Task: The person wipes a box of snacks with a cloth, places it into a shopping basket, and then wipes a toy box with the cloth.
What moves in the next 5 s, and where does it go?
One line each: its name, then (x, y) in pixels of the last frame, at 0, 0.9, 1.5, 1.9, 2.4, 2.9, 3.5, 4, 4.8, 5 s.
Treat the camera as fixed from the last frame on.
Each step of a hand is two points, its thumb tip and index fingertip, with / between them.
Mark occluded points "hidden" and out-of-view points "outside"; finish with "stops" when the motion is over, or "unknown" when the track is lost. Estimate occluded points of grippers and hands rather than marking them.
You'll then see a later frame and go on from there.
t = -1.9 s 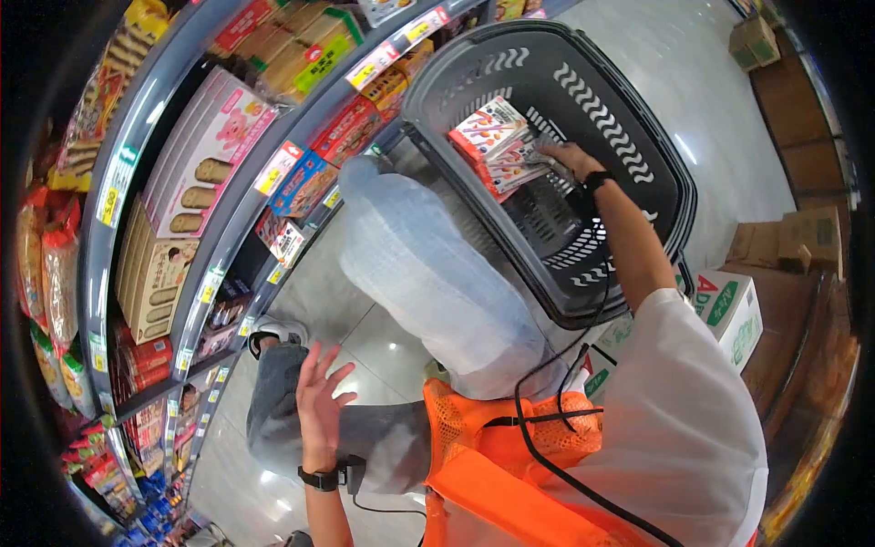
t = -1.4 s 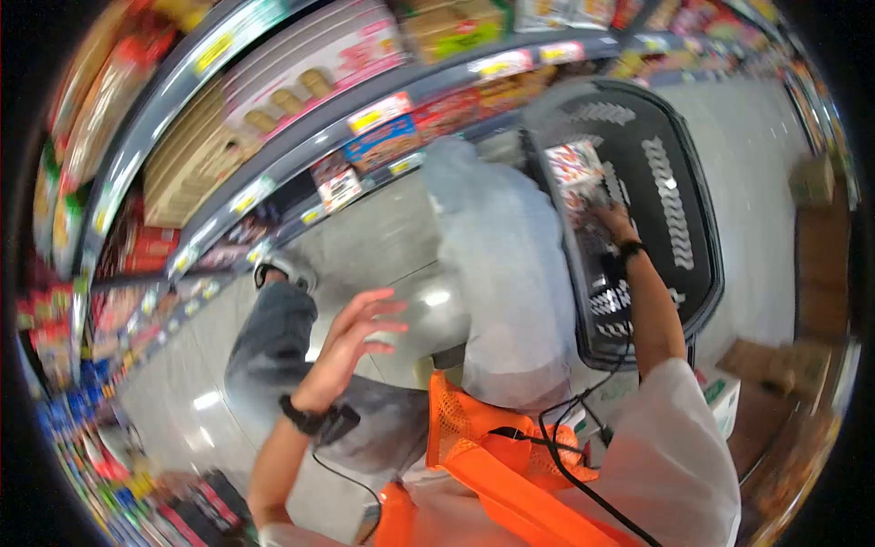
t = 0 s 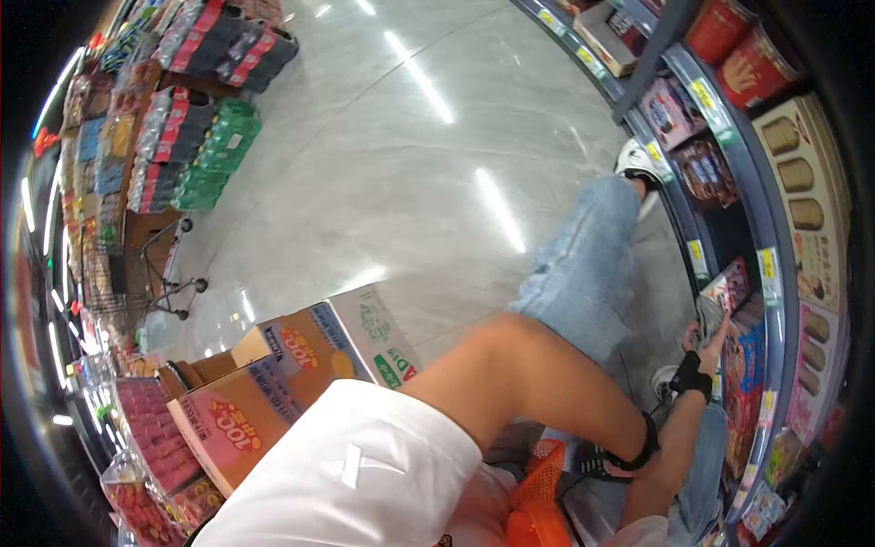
white and red snack box: (727, 290) (677, 355) (759, 398) (773, 382) (778, 364) (760, 376) (759, 396) (775, 378) (798, 353) (790, 364)
gray cleaning cloth: (708, 319) (705, 362) (791, 426) (809, 450) (809, 402) (771, 401) (820, 373) (798, 385) (771, 420) (806, 405)
left hand: (605, 476)/(611, 465) (763, 380)/(762, 370) (801, 385)/(777, 386) (811, 358)/(787, 376) (821, 327)/(797, 346) (795, 336)/(777, 357) (802, 361)/(784, 375) (811, 344)/(796, 367) (826, 321)/(820, 327) (825, 325)/(816, 340)
right hand: (719, 315)/(710, 304) (699, 378)/(718, 352) (783, 434)/(799, 411) unknown

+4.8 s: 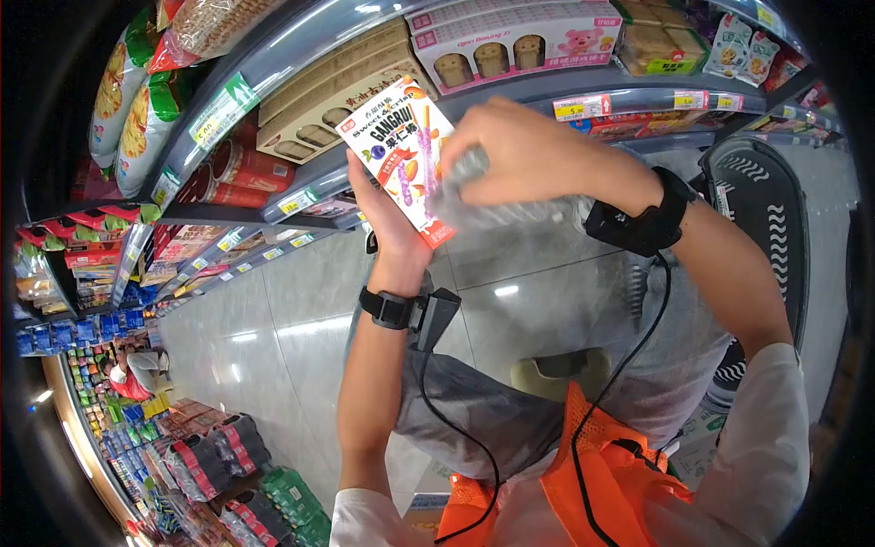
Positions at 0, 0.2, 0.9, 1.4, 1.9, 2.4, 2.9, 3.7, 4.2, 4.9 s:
white and red snack box: (410, 161) (427, 166) (419, 162) (419, 159) (478, 196) (487, 189) (473, 190) (480, 209) (459, 182) (489, 211)
gray cleaning cloth: (474, 194) (462, 123) (467, 146) (515, 220) (472, 125) (463, 114) (466, 121) (453, 144) (478, 118) (461, 139)
left hand: (351, 148)/(399, 113) (357, 146)/(412, 115) (349, 145)/(401, 120) (355, 145)/(400, 122) (430, 145)/(474, 155) (433, 141)/(463, 141) (431, 145)/(451, 152) (442, 149)/(471, 157) (419, 140)/(442, 145) (456, 150)/(480, 157)
right hand: (473, 189)/(452, 165) (459, 104)/(447, 74) (472, 117)/(452, 94) (477, 170)/(464, 162) (441, 109)/(437, 93) (451, 132)/(438, 99) (466, 137)/(437, 104) (451, 148)/(421, 119) (474, 108)/(446, 88) (462, 135)/(430, 115)

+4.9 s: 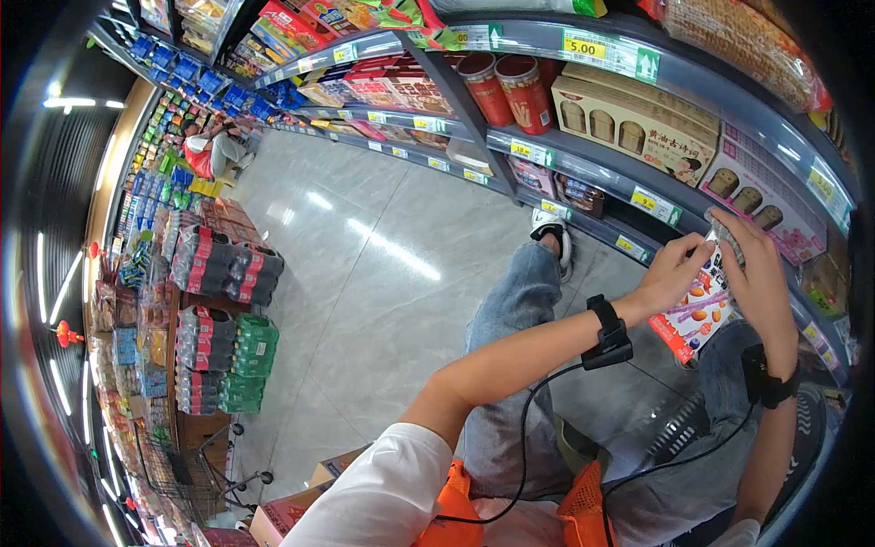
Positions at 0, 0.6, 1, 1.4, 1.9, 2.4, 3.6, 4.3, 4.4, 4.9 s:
white and red snack box: (697, 301) (698, 288) (696, 295) (692, 278) (686, 245) (690, 252) (702, 277) (685, 258) (683, 251) (663, 240)
gray cleaning cloth: (727, 246) (732, 256) (728, 260) (732, 257) (736, 245) (718, 241) (739, 254) (734, 249) (728, 263) (690, 282)
left hand: (710, 244)/(711, 260) (706, 237)/(706, 253) (700, 242)/(696, 259) (690, 221)/(698, 237) (660, 194)/(692, 206) (672, 211)/(687, 210) (707, 244)/(708, 230) (672, 190)/(699, 209) (657, 181)/(693, 202) (641, 172)/(674, 188)
right hand: (731, 245)/(723, 213) (735, 247)/(728, 213) (729, 249)/(725, 218) (734, 244)/(731, 209) (734, 231)/(738, 186) (715, 239)/(729, 188) (741, 231)/(757, 188) (727, 249)/(741, 182) (721, 259)/(728, 193) (668, 305)/(686, 235)

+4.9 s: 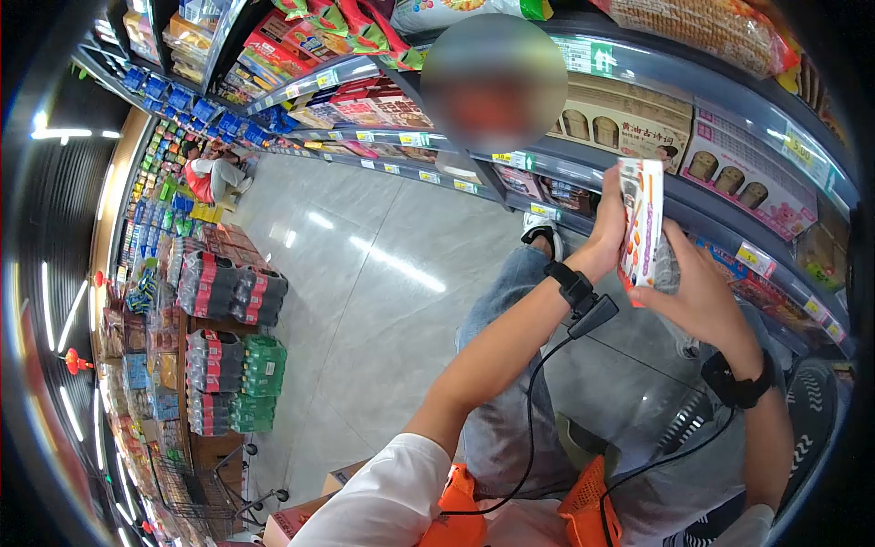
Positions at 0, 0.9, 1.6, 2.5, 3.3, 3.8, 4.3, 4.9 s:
white and red snack box: (640, 230) (606, 426) (610, 449) (612, 404) (527, 400) (554, 404) (550, 387) (525, 411)
gray cleaning cloth: (667, 268) hidden (603, 487) hidden hidden hidden (596, 376) (528, 410)
left hand: (613, 166)/(650, 177) (555, 426)/(586, 427) (580, 441)/(607, 462) (557, 407)/(607, 427) (484, 403)/(573, 391) (513, 383)/(582, 376) (497, 374)/(567, 364) (481, 417)/(537, 358)
right hand: (646, 293)/(659, 222) (508, 532)/(496, 516) (585, 514)/(580, 485) (526, 493)/(519, 467) (493, 443)/(469, 415) (582, 375)/(598, 329) (560, 395)/(611, 347) (514, 442)/(516, 402)

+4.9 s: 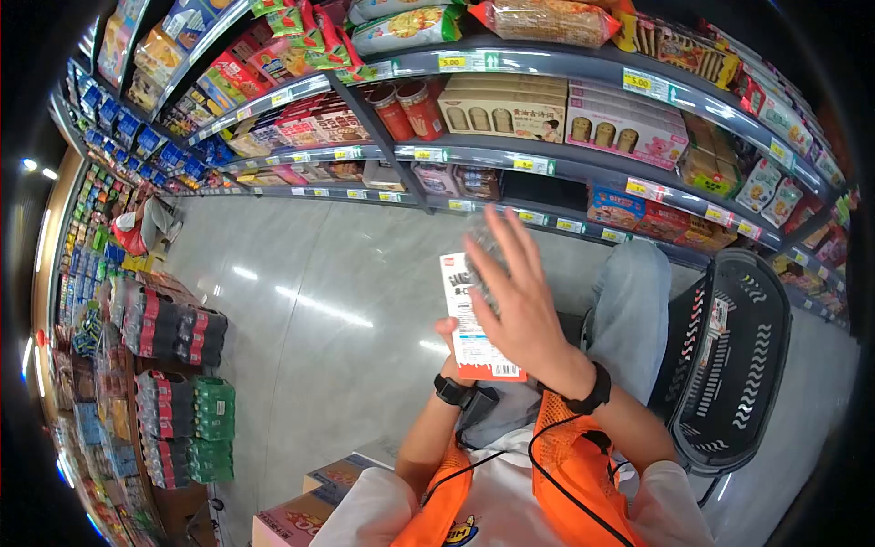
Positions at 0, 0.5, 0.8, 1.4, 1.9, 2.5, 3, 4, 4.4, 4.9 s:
white and red snack box: (481, 316) (472, 315) (473, 348) (476, 319) (488, 316) (481, 355) (482, 366) (464, 297) stops
gray cleaning cloth: (483, 257) (465, 345) (472, 299) (451, 356) (458, 344) (510, 321) (498, 312) (444, 341) (468, 315) (452, 297)
left hand: (446, 324)/(479, 273) (443, 328)/(487, 282) (456, 321)/(501, 284) (469, 320)/(513, 292) (472, 322)/(514, 298) (461, 331)/(515, 314) (457, 345)/(511, 328) (446, 310)/(477, 290) (455, 309)/(484, 279) (446, 301)/(484, 277)
right hand: (481, 299)/(472, 246) (453, 386)/(434, 344) (461, 337)/(451, 286) (434, 408)/(413, 368) (439, 393)/(432, 350) (493, 313)/(487, 285) (510, 310)/(477, 298) (449, 367)/(424, 346) (469, 352)/(440, 325) (453, 330)/(435, 306)

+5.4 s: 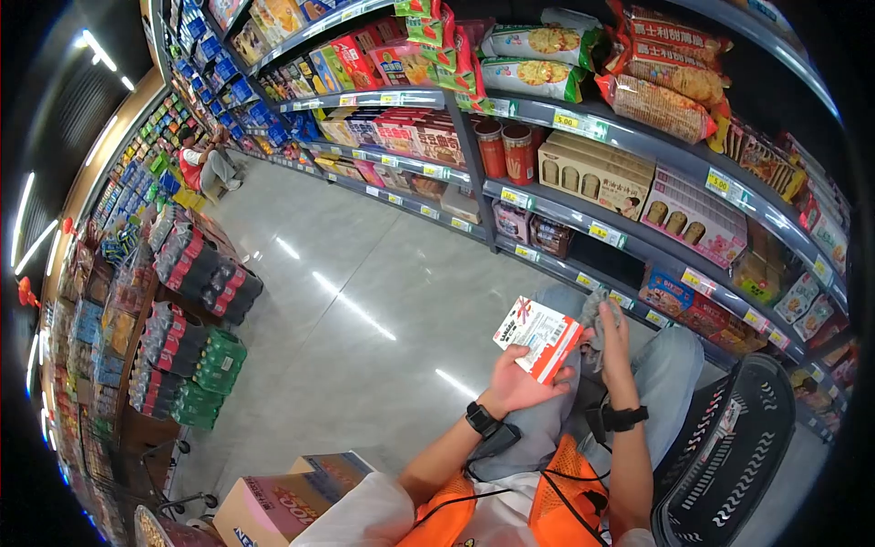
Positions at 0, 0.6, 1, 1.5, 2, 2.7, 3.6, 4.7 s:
left hand: (525, 345)/(573, 330) (518, 353)/(563, 345) (521, 362)/(564, 351) (522, 364)/(564, 354) (522, 365)/(565, 350) (540, 382)/(570, 351) (545, 379)/(576, 347) (553, 384)/(573, 335)

